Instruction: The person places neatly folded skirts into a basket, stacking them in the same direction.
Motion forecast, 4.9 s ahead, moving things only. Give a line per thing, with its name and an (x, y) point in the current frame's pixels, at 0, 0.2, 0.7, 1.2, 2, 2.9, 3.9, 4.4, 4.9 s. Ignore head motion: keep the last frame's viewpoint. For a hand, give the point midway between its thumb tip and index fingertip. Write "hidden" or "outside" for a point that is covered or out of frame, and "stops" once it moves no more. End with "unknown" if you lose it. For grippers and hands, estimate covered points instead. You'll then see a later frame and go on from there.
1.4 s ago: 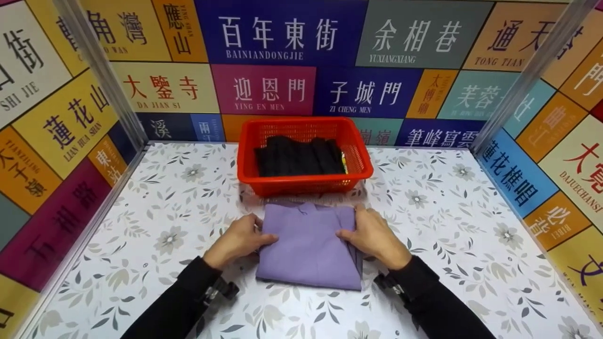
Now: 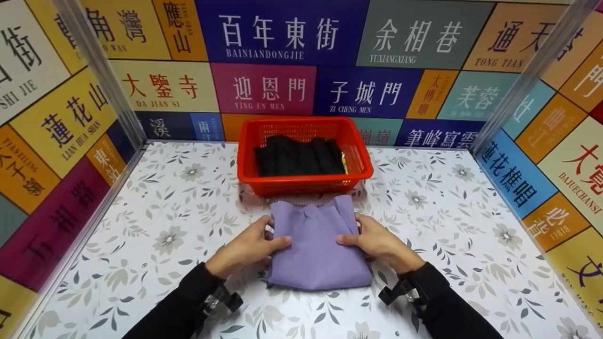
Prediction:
folded purple skirt: (317, 245) (317, 245) (316, 245) (317, 239) (318, 224) (315, 178) (308, 153) (306, 144) (303, 154)
left hand: (290, 232) (290, 230) (291, 234) (290, 225) (288, 209) (285, 164) (281, 139) stops
right hand: (342, 226) (344, 225) (345, 228) (349, 221) (352, 204) (349, 158) (340, 135) (339, 125) (337, 139)

